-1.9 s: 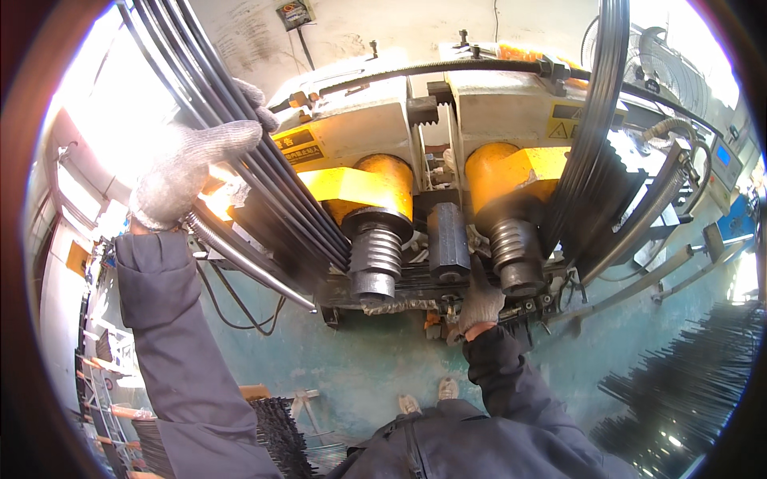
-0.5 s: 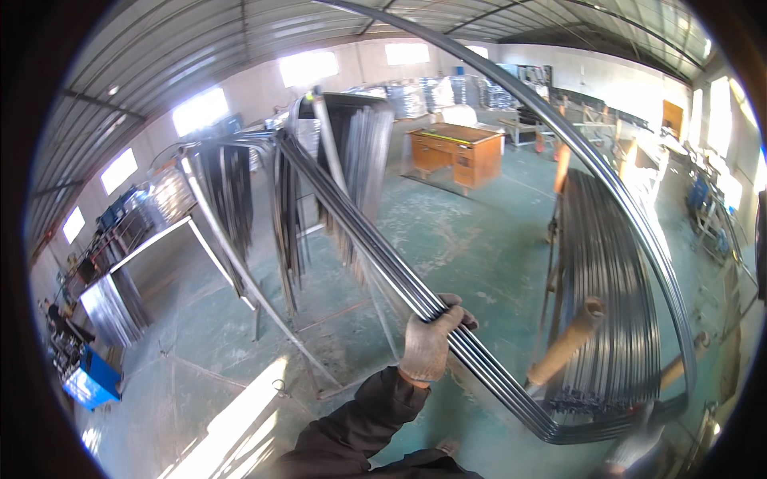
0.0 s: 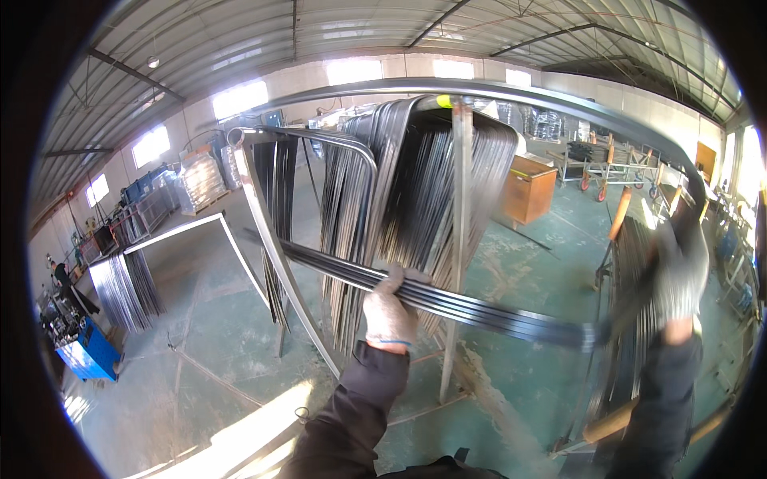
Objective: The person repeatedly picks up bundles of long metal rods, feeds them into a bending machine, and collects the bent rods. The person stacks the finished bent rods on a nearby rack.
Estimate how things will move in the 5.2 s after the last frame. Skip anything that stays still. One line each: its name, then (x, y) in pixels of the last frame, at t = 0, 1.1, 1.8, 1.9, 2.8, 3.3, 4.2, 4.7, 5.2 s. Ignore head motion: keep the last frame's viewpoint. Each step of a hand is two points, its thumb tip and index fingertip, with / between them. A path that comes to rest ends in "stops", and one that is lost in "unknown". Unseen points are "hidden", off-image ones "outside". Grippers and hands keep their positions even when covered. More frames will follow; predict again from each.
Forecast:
bundle of dark metal rods: hidden hidden (665, 370) (664, 371) (671, 364) (660, 414) hidden hidden hidden
left hand: (397, 270)/(405, 271) (448, 353)/(453, 354) (671, 371)/(673, 366) (670, 371)/(673, 366) (674, 389)/(683, 383) (661, 440)/(666, 435) unknown
right hand: (666, 223)/(665, 230) (592, 460)/(607, 458) (635, 436)/(645, 438) (634, 437)/(641, 439) (646, 438)/(650, 442) outside unknown

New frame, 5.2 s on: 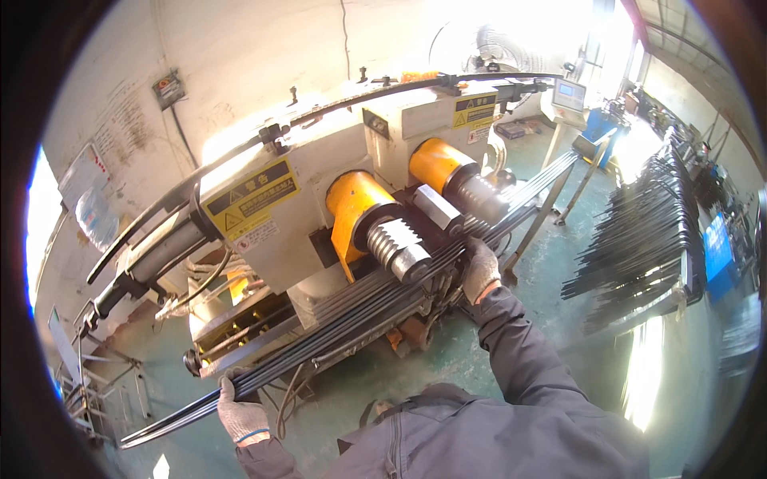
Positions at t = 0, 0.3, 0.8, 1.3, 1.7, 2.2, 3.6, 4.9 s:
bundle of dark metal rods: (389, 299) (383, 288) (428, 267) (429, 263) (433, 250) (368, 302) (164, 380) (426, 248)
left hand: (221, 378)/(228, 372) (249, 350)/(261, 342) (249, 341)/(258, 333) (263, 333)/(274, 324) (220, 360)/(230, 350) (272, 338)/(283, 324) (142, 417)/(149, 409) (305, 394)/(308, 389)
right hand: (467, 235)/(458, 235) (454, 236)/(448, 248) (445, 238)/(442, 242) (454, 229)/(447, 241) (459, 241)/(446, 249) (465, 275)/(463, 263) (464, 344)/(465, 345) (465, 326)/(467, 325)

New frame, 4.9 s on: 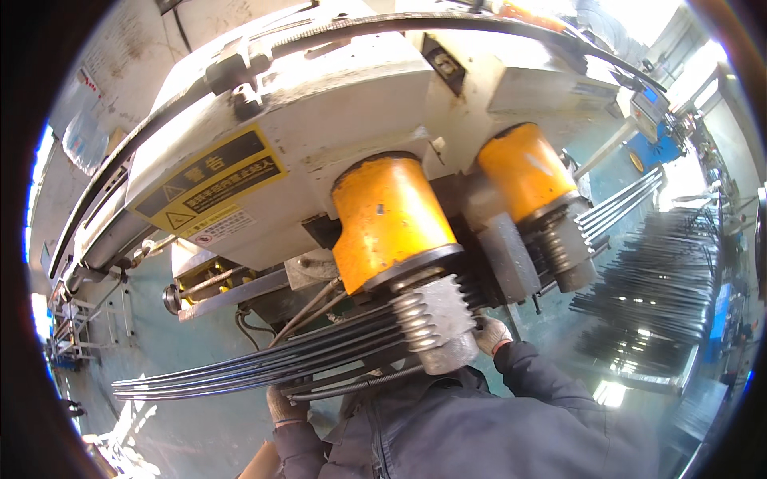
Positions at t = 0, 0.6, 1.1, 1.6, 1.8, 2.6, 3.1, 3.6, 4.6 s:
bundle of dark metal rods: (383, 335) (383, 335) (383, 335) (383, 335) (383, 240) (384, 268) (383, 264) (381, 259) (384, 268)
left hand: (283, 375)/(286, 370) (335, 389)/(341, 380) (323, 397)/(328, 396) (220, 392)/(228, 369) (122, 406)/(124, 349) (366, 20)/outside (324, 19)/outside outside unknown
right hand: (470, 329)/(473, 325) (540, 443)/(550, 440) unknown

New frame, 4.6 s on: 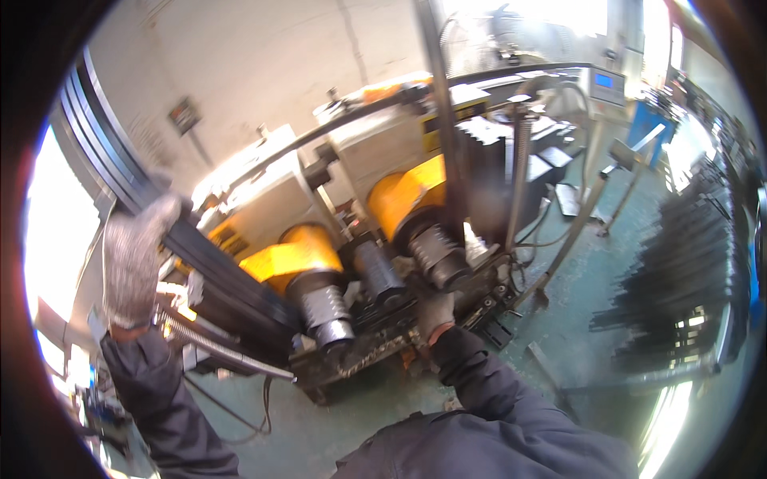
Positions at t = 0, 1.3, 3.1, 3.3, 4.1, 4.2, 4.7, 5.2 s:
bundle of dark metal rods: (372, 323) (388, 322) hidden hidden hidden hidden hidden hidden
left hand: (172, 203)/(177, 197) (159, 282)/(165, 245) unknown
right hand: (410, 287)/(409, 275) (419, 304)/(417, 286) unknown

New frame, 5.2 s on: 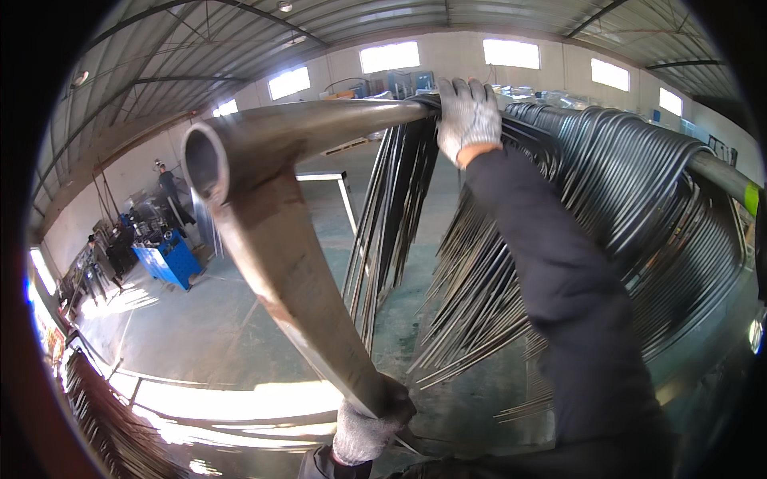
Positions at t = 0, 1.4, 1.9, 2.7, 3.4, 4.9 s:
left hand: (407, 406)/(394, 393) outside unknown

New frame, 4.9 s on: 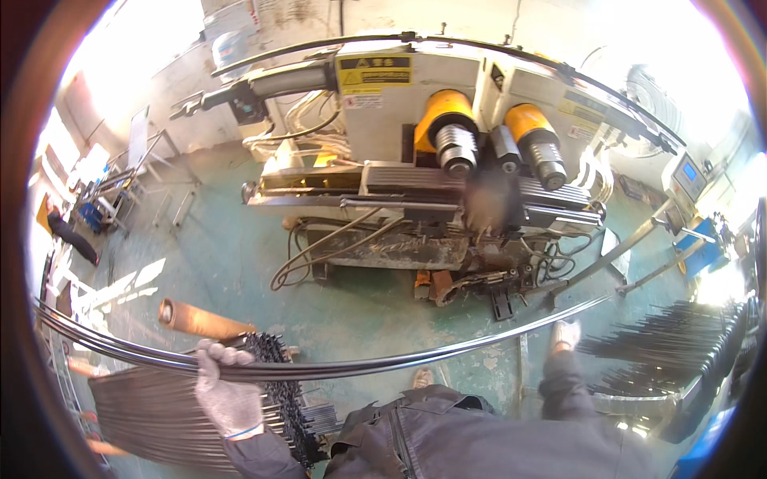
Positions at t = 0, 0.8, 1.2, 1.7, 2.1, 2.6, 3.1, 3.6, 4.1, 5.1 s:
bundle of dark metal rods: (366, 365) (414, 260) (429, 215) (420, 220) (465, 223) (469, 219) (433, 220) (427, 202) (407, 205) (432, 284)
left hand: (196, 355)/(204, 346) (230, 201)/(233, 198) (265, 177)/(276, 178) (292, 169)/(304, 169) (287, 168)/(299, 168) (280, 172)/(292, 173) (319, 173)/(334, 173) (199, 187)/(210, 184) (184, 188)/(195, 189) (330, 268)/(331, 264)
right hand: (562, 307)/(559, 305) (542, 233)/(531, 235) (524, 194)/(517, 191) (504, 214)/(508, 203) (501, 197)/(509, 203) (518, 223)/(502, 227) (499, 270)/(497, 273) (470, 319)/(468, 325) (455, 351)/(459, 355) (479, 301)/(483, 305)

